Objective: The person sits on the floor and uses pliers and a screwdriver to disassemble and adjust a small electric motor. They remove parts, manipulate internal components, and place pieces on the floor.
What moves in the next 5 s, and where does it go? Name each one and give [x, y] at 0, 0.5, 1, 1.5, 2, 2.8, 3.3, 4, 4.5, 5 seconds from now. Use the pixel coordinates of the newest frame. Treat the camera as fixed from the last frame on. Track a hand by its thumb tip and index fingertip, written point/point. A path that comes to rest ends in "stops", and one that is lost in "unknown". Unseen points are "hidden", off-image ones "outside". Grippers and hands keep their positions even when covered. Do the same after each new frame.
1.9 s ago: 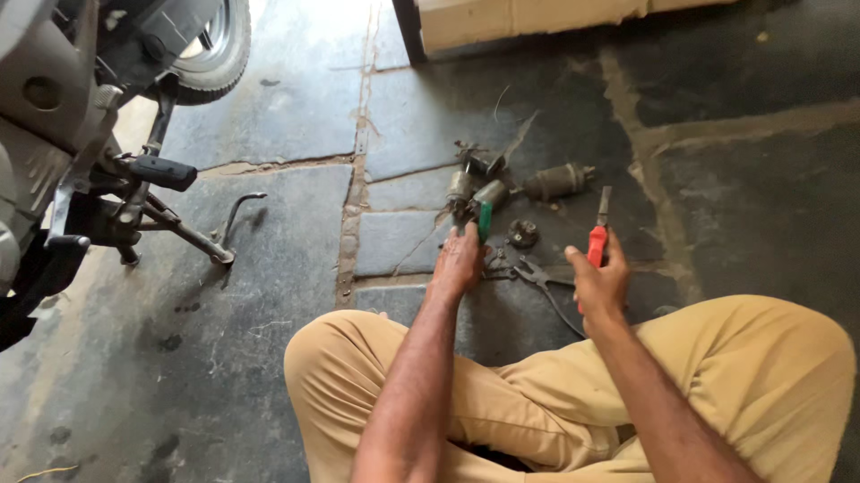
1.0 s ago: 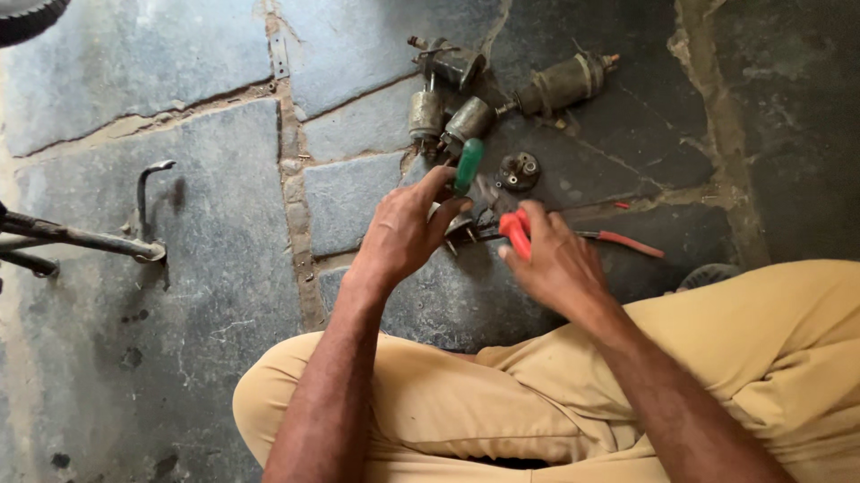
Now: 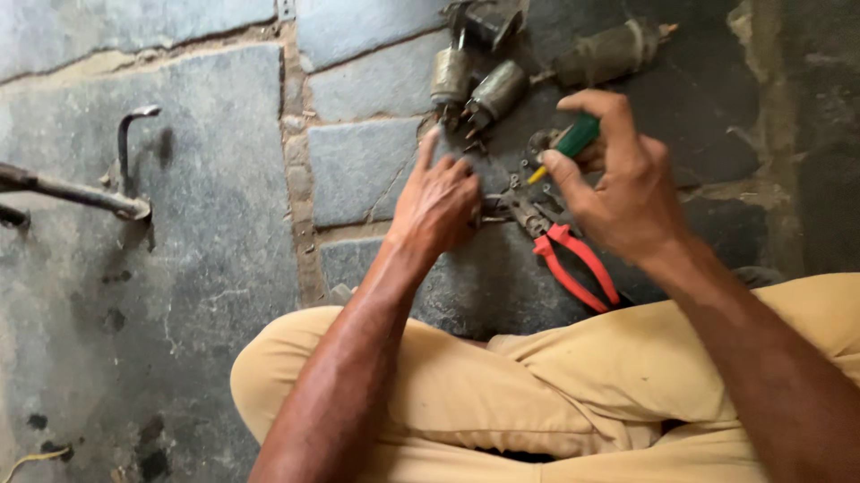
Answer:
red-handled pliers: [564, 255] [564, 255] [564, 255] [564, 255] [566, 239] [577, 248] [577, 248] [550, 240] [616, 124] [549, 142]
green-handled screwdriver: [566, 145] [515, 178] [506, 169] [497, 173] [486, 178] [471, 161] [484, 169] [490, 183] stops
silver cylindrical motor body with two studs: [470, 211] [464, 197] [485, 180] [476, 190] [471, 195] [464, 202] [474, 197] hidden hidden hidden
left hand: [458, 205]/[462, 199] [464, 242]/[456, 176] [492, 185]/[504, 155] [487, 187]/[487, 173] [477, 189]/[472, 180] [468, 186]/[462, 170] [478, 187]/[471, 172] [467, 195]/[475, 183] [481, 194]/[476, 182] [473, 195]/[476, 187]
right hand: [552, 153]/[576, 101] [508, 192]/[520, 160] [498, 200]/[511, 144] [527, 177]/[539, 153] [533, 240]/[557, 209] [506, 209]/[507, 209] [524, 202]/[539, 186] [564, 262]/[563, 211] [597, 190]/[601, 116] [543, 230]/[520, 140]

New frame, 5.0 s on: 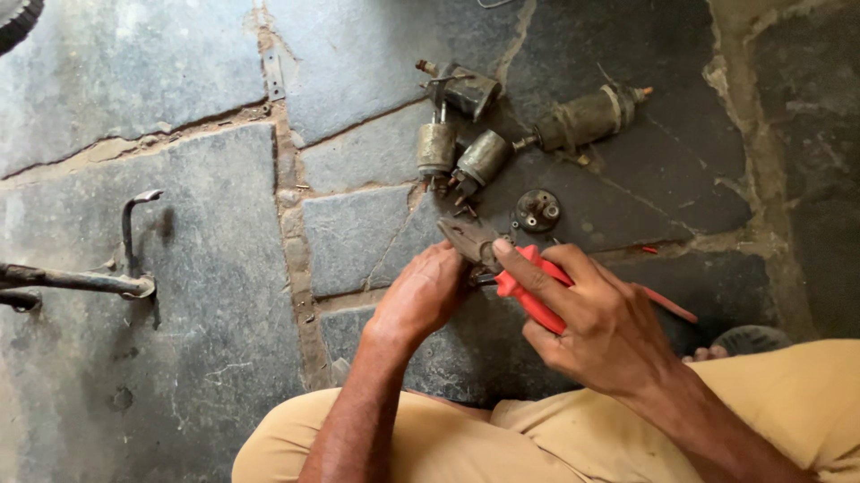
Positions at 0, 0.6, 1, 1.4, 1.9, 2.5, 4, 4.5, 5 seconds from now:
red-handled pliers: [527, 282] [561, 344] [551, 273] [553, 260] [569, 351] [569, 351] [569, 351] [542, 313] [550, 303]
green-handled screwdriver: [481, 254] [480, 255] [479, 259] [488, 247] [523, 268] [580, 241] [512, 248] [487, 235] [496, 240]
silver cylindrical motor body with two studs: hidden hidden hidden [427, 328] [434, 309] [441, 292] [474, 268] [472, 261] [476, 261]
left hand: [466, 269]/[469, 260] [467, 268]/[467, 255] [465, 274]/[472, 256] [482, 277]/[469, 266] [493, 292]/[495, 281] [435, 298]/[436, 266] [486, 260]/[500, 236] [481, 254]/[478, 240] [478, 259]/[484, 236]
right hand: [535, 317]/[505, 236] [557, 322]/[565, 257] [557, 297]/[555, 220] [532, 274]/[548, 220] [505, 312]/[519, 258] [548, 235]/[561, 217] [499, 266]/[511, 241] [551, 338]/[549, 284] [548, 320]/[554, 273]

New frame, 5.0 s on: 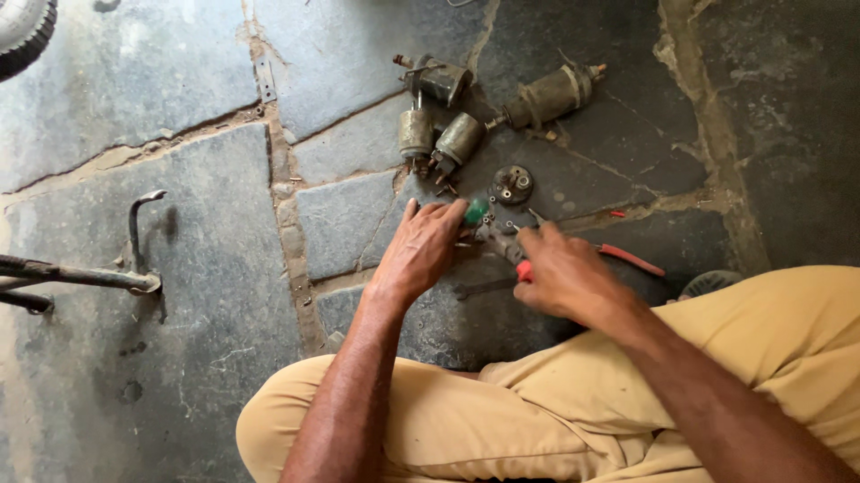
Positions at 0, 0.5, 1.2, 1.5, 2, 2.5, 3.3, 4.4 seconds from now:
red-handled pliers: [527, 271] [558, 199] [527, 229] [518, 231] [515, 220] [556, 243] [527, 246] [560, 237]
silver cylindrical motor body with two studs: [456, 233] [458, 236] [454, 230] [452, 228] [453, 233] [422, 219] [428, 219] [424, 212]
right hand: [527, 287]/[530, 245] [540, 237]/[544, 183] [515, 258]/[517, 186] [509, 263]/[506, 196] [509, 249]/[514, 177] [538, 256]/[564, 185] [521, 268]/[521, 203] [548, 250]/[569, 187]

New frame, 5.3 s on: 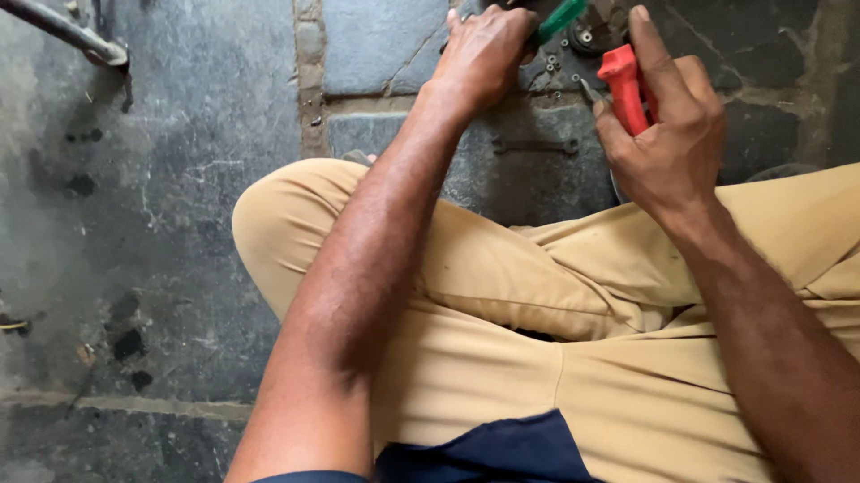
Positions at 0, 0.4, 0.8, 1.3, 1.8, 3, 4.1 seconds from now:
red-handled pliers: [621, 74] [618, 75] [624, 69] [615, 84] [643, 71] [691, 23] [695, 73]
green-handled screwdriver: [555, 23] [536, 30] [557, 41] [554, 39] [549, 46] outside hidden
silver cylindrical motor body with two studs: [468, 21] [469, 19] [471, 17] [473, 14] [458, 19] [486, 48] hidden
left hand: [520, 42]/[525, 42] [521, 43]/[528, 31] [512, 44]/[516, 48] [520, 51]/[524, 49] [503, 52]/[504, 62] outside/[471, 10] [523, 46]/[511, 42]
right hand: [611, 115]/[644, 25] [607, 116]/[638, 30] [610, 109]/[647, 22] [608, 110]/[649, 26] [625, 107]/[675, 3] [643, 62]/outside [661, 77]/[685, 72]

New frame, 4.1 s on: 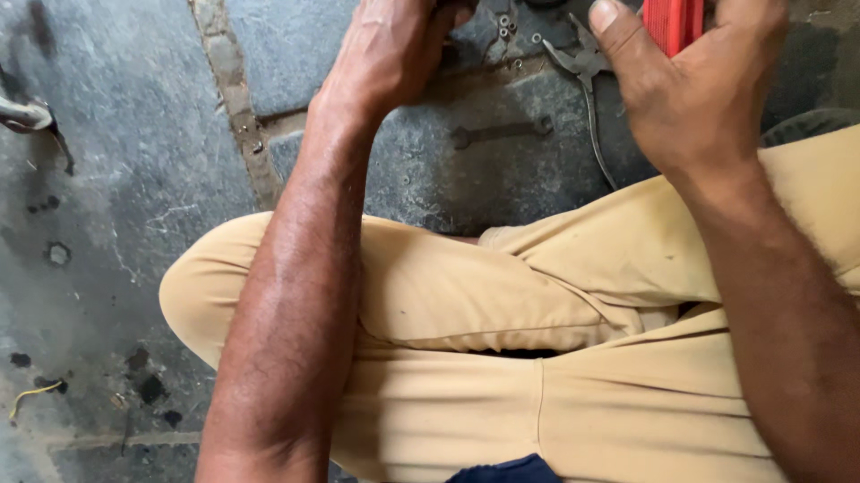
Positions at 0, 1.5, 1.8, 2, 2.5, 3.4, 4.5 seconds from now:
red-handled pliers: [672, 21] [628, 43] [622, 48] [619, 48] [555, 25] [613, 6] [524, 1]
right hand: [626, 35]/[658, 21] [586, 66]/[624, 54] [580, 72]/[620, 56] [579, 74]/[619, 52] [541, 64]/[560, 15] [578, 36]/outside [510, 53]/outside

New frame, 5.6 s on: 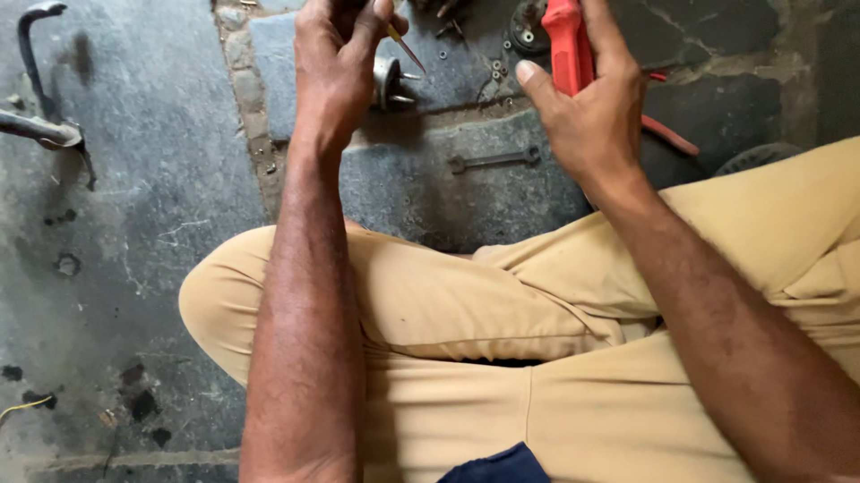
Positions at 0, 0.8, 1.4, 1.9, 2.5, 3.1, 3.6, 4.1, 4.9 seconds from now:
red-handled pliers: [566, 30] [587, 13] [593, 29] [596, 31] [593, 27] [585, 16] [586, 9] [591, 5] [586, 1]
green-handled screwdriver: [391, 30] [440, 36] outside outside outside [481, 34] [499, 72] [454, 53] outside
silver cylindrical motor body with two studs: [384, 83] [440, 86] [512, 64] stops
left hand: [385, 1]/outside [445, 122]/[413, 67] [474, 16]/outside [483, 16]/outside [486, 28]/[489, 13] [484, 64]/[480, 38] [494, 93]/[494, 60] [471, 109]/[453, 78] [441, 28]/[438, 11]
right hand: [526, 75]/outside [541, 41]/outside [552, 21]/[582, 22] [561, 14]/[589, 12] [558, 14]/[585, 20] [548, 9]/[577, 6] [546, 11]/outside [548, 10]/outside [543, 19]/outside

